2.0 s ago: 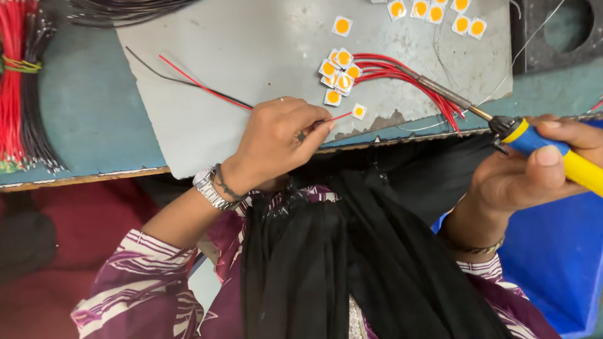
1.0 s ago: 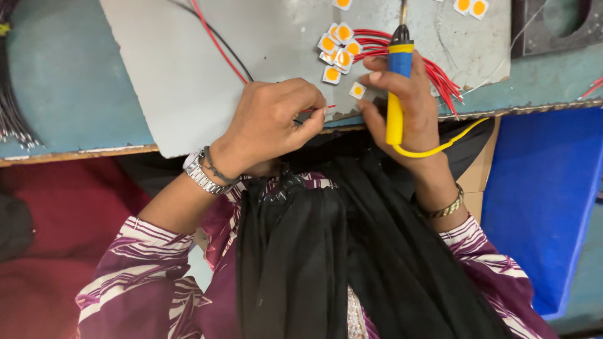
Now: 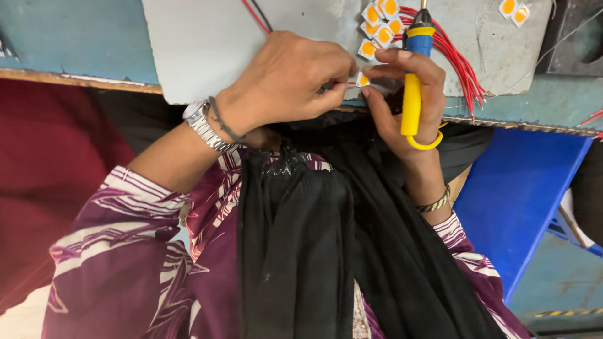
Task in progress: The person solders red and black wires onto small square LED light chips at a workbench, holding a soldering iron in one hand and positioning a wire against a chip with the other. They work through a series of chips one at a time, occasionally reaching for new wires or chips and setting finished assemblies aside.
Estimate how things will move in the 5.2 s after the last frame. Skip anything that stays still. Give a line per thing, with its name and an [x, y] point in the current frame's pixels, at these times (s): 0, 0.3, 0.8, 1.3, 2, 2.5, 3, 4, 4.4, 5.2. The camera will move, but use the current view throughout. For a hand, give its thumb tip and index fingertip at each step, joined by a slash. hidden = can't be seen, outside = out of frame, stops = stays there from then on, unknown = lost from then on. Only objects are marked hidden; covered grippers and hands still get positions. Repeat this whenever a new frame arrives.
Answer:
yellow and blue soldering iron: [420, 34] [423, 27] [433, 31] [557, 104] [560, 124] [487, 132] [466, 128] [481, 122] [469, 118] [471, 120]
single red wire: [266, 30] [272, 31] [270, 26] [268, 23] [267, 18] [272, 42] [276, 44] [278, 42] stops
single black wire: [269, 24] [275, 25] [272, 23] [271, 18] [270, 12] [276, 38] [280, 39] [283, 37] stops
left hand: [341, 82]/[342, 76] [342, 86]/[338, 80] [338, 81]/[340, 76] [335, 79]/[338, 73] [342, 73]/[347, 68] [344, 93]/[344, 81] [346, 96]/[344, 84] [348, 103]/[349, 84] [349, 104]/[350, 85] [350, 99]/[351, 84]
right hand: [365, 88]/[402, 56] [367, 87]/[407, 54] [379, 83]/[418, 57] [540, 131]/[529, 122] [595, 145]/[579, 123] [516, 135]/[516, 125] [482, 127]/[490, 119] [490, 122]/[501, 113] [484, 112]/[493, 107] [484, 113]/[496, 108]

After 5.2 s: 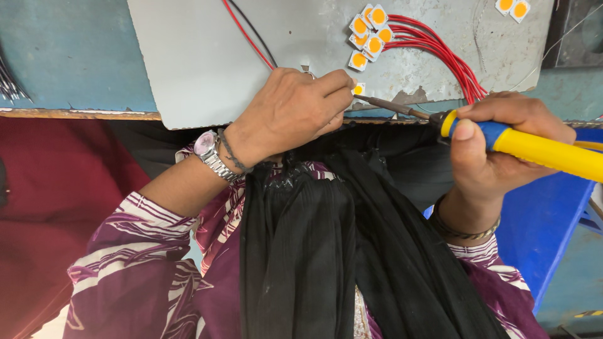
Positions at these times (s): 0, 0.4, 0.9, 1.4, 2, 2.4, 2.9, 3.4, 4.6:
yellow and blue soldering iron: [450, 125] [450, 126] [496, 108] [472, 18] [551, 6] [469, 27] [399, 44] [382, 30] [525, 72]
square LED chip: [358, 89] [358, 90] [357, 90] hidden hidden hidden [346, 90] [340, 91] [341, 91]
single red wire: [270, 66] [270, 66] [269, 66] [249, 48] [276, 65] [342, 99] [412, 136] [422, 131] [412, 108]
single black wire: [273, 61] [273, 61] [272, 61] [250, 42] [268, 57] [232, 69] [189, 83] [223, 54] [242, 52]
left hand: [338, 111]/[337, 99] [338, 110]/[337, 98] [340, 108]/[335, 97] [335, 65]/[347, 51] [362, 80]/[370, 65] [218, 54]/[227, 67] [295, 79]/[289, 73] [314, 100]/[307, 96] [320, 103]/[328, 85]
right hand: [460, 120]/[475, 112] [462, 122]/[475, 113] [497, 147]/[530, 103] [382, 71]/[452, 40] [436, 31]/[549, 10] [505, 101]/[552, 77] [367, 90]/[378, 71] [361, 95]/[363, 66] [489, 134]/[525, 80]

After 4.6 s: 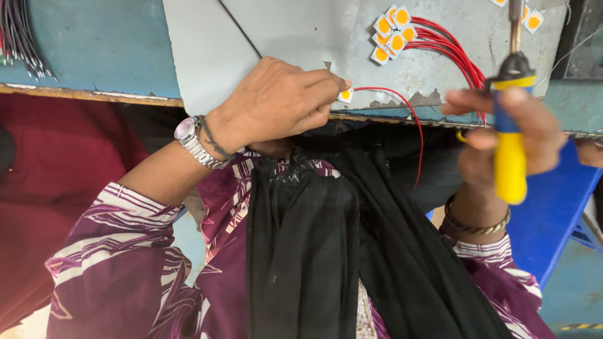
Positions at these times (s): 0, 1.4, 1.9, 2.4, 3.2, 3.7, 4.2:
yellow and blue soldering iron: [513, 85] [442, 132] [444, 127] [455, 128] hidden hidden hidden
square LED chip: [346, 94] [347, 94] [347, 93] [346, 95] [345, 94] [346, 88] [532, 118]
single red wire: [414, 115] [414, 115] [414, 115] [414, 115] [414, 115] [417, 118] [482, 156]
single black wire: [256, 52] [259, 55] [260, 54] [260, 55] [258, 55] [213, 49] hidden
left hand: [326, 104]/[335, 88] [327, 104]/[333, 91] [327, 104]/[332, 91] [326, 105]/[333, 89] [325, 105]/[330, 89] [312, 88]/[314, 84] [443, 97]/[471, 83]
right hand: [479, 139]/[512, 92] [449, 138]/[454, 124] [450, 132]/[454, 121] [459, 133]/[464, 117] unknown

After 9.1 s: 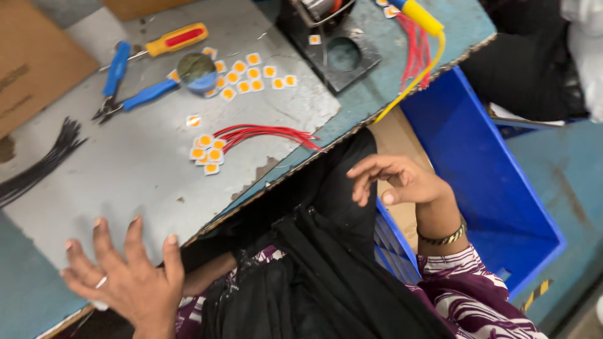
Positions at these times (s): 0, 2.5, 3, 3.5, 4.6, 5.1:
bundle of black wires: [38, 169] hidden [56, 189] [107, 168] [104, 233] [119, 221]
right hand: [386, 202]/[353, 175] [289, 241]/[264, 234] [298, 216]/[274, 205] [216, 184]/[194, 153] [193, 189]/[164, 149] [254, 169]/[246, 148]

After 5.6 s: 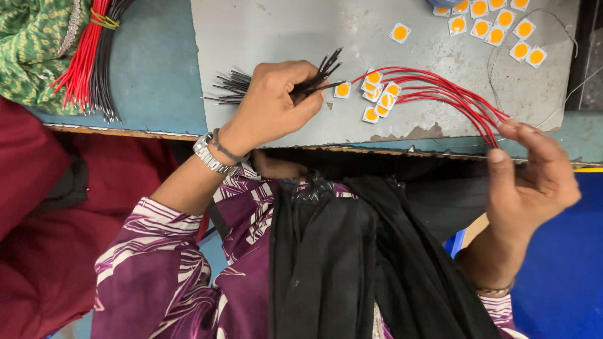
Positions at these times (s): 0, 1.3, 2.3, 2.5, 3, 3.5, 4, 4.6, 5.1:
yellow and blue soldering iron: hidden hidden outside [591, 169] outside [596, 180] [597, 167] outside outside
bundle of black wires: [275, 88] [258, 90] stops
left hand: [318, 94]/[311, 83] [302, 91]/[292, 93] [307, 101]/[303, 97] stops
right hand: [492, 148]/[522, 133] outside outside outside outside outside outside outside outside

